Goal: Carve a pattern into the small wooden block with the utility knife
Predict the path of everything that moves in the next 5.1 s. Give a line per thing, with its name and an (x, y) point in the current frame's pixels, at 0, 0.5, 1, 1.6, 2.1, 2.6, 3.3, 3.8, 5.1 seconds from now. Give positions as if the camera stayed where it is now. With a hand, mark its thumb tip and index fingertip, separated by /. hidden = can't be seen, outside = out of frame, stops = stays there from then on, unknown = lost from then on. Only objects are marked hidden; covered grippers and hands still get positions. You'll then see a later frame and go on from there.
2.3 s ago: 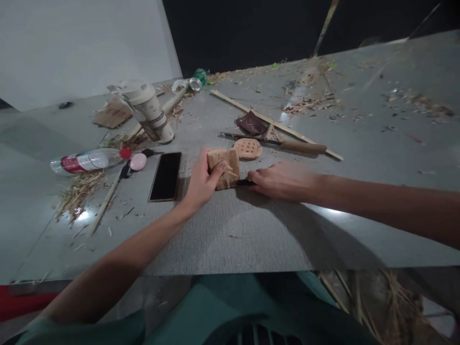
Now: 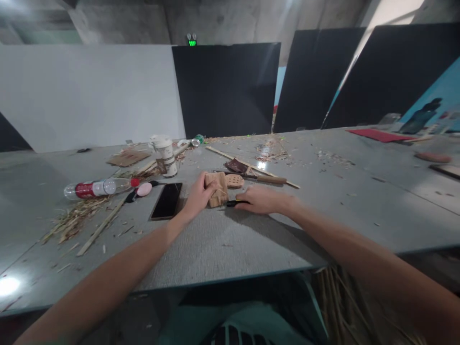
right hand: (236, 207)/(240, 208) (235, 206)/(240, 205) (234, 208)/(242, 205) (233, 207)/(241, 205) (235, 203)/(241, 199) (233, 205)/(242, 202) (235, 205)/(241, 204) (236, 202)/(241, 199) (234, 202)/(240, 202)

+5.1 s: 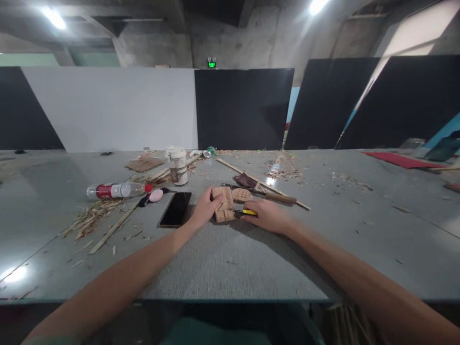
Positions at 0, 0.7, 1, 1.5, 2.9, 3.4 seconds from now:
right hand: (241, 218)/(246, 218) (241, 224)/(244, 222) (242, 226)/(244, 222) (242, 226)/(244, 223) (246, 223)/(253, 217) (244, 227)/(250, 223)

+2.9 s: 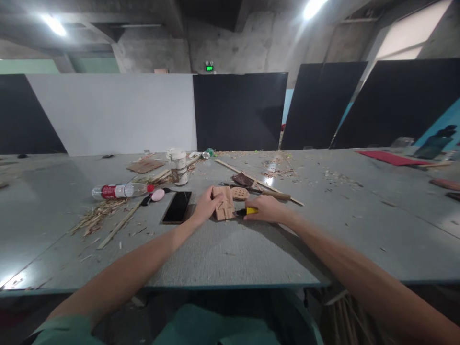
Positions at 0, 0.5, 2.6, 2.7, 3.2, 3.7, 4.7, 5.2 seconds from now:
small carved wooden block: (224, 203) (224, 203) hidden (222, 203) (223, 203) (223, 202) (222, 204) (216, 193)
yellow and black utility knife: (249, 211) (247, 214) (248, 212) (247, 212) (247, 211) (247, 210) (247, 213) (251, 191)
right hand: (243, 219)/(250, 213) (241, 222)/(247, 218) (242, 218)/(250, 214) (241, 218)/(249, 215) (240, 216)/(248, 213) (240, 216)/(247, 214) (241, 220)/(248, 216) (237, 192)/(240, 199)

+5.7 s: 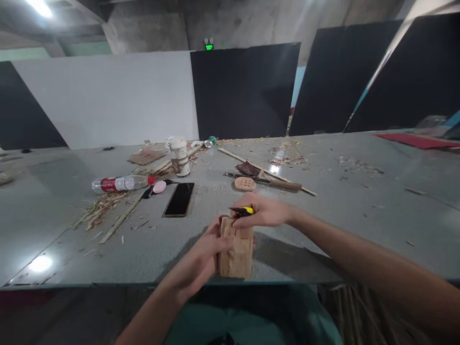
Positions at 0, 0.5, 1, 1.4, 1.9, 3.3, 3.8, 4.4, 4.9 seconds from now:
small carved wooden block: (236, 247) (224, 249) (220, 233) (217, 235) (216, 237) stops
yellow and black utility knife: (245, 210) (250, 227) (235, 249) (232, 251) (231, 251) (232, 251) (231, 251) (231, 248) (231, 247)
left hand: (235, 238)/(235, 222) (238, 238)/(237, 236) (241, 253)/(234, 223) (237, 246)/(233, 225) (238, 249)/(230, 225) (238, 252)/(234, 230) (233, 248)/(233, 233) (231, 242)/(232, 230) (228, 240)/(232, 242)
right hand: (232, 226)/(244, 226) (246, 230)/(246, 224) (235, 256)/(228, 244) (232, 259)/(232, 261) (231, 261)/(231, 263) (233, 262)/(227, 259) (232, 260)/(224, 253) (230, 256)/(230, 261) (229, 254)/(226, 255)

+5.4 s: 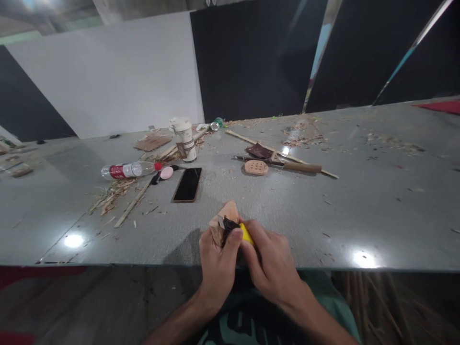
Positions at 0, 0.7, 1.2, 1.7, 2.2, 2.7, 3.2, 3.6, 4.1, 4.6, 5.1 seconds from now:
yellow and black utility knife: (243, 231) (243, 234) (242, 232) (239, 235) (239, 237) (239, 235) (240, 239) (238, 239) (240, 239) (241, 234) (241, 231)
left hand: (240, 224)/(244, 221) (243, 228)/(242, 215) (237, 225)/(240, 217) (236, 226)/(227, 206) (238, 229)/(228, 206) (235, 230)/(234, 216) (244, 233)/(232, 208) (241, 232)/(233, 208) (240, 235)/(233, 210) (238, 229)/(240, 215) (236, 223)/(239, 219)
right hand: (240, 239)/(236, 237) (242, 243)/(236, 240) (239, 240)/(239, 244) (237, 244)/(233, 240) (238, 245)/(235, 247) (239, 243)/(238, 246) (241, 249)/(236, 249) (238, 249)/(233, 245) (239, 249)/(232, 243) (241, 241)/(234, 234) (239, 238)/(235, 233)

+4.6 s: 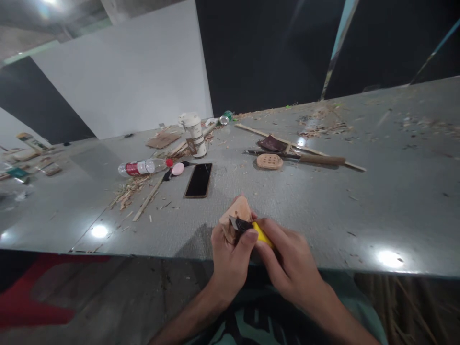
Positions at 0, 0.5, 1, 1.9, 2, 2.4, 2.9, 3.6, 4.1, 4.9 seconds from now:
small carved wooden block: (235, 218) (235, 217) (236, 215) (243, 228) (244, 228) (246, 224) (227, 235) (237, 224) (238, 223) (243, 181)
yellow and black utility knife: (256, 231) (256, 228) (258, 228) (298, 216) (298, 216) (297, 217) (298, 216) (296, 217) (295, 217) (279, 171)
left hand: (253, 226)/(254, 212) (251, 220)/(253, 216) (257, 221)/(254, 210) (246, 212)/(239, 194) (247, 212)/(240, 194) (251, 207)/(246, 191) (229, 224)/(222, 205) (240, 209)/(233, 195) (240, 206)/(233, 193) (253, 168)/(247, 169)
right hand: (256, 239)/(249, 231) (254, 235)/(249, 230) (257, 236)/(251, 228) (296, 219)/(280, 214) (296, 219)/(280, 214) (296, 221)/(280, 215) (295, 221)/(280, 215) (294, 222)/(279, 217) (293, 221)/(278, 216) (276, 174)/(275, 172)

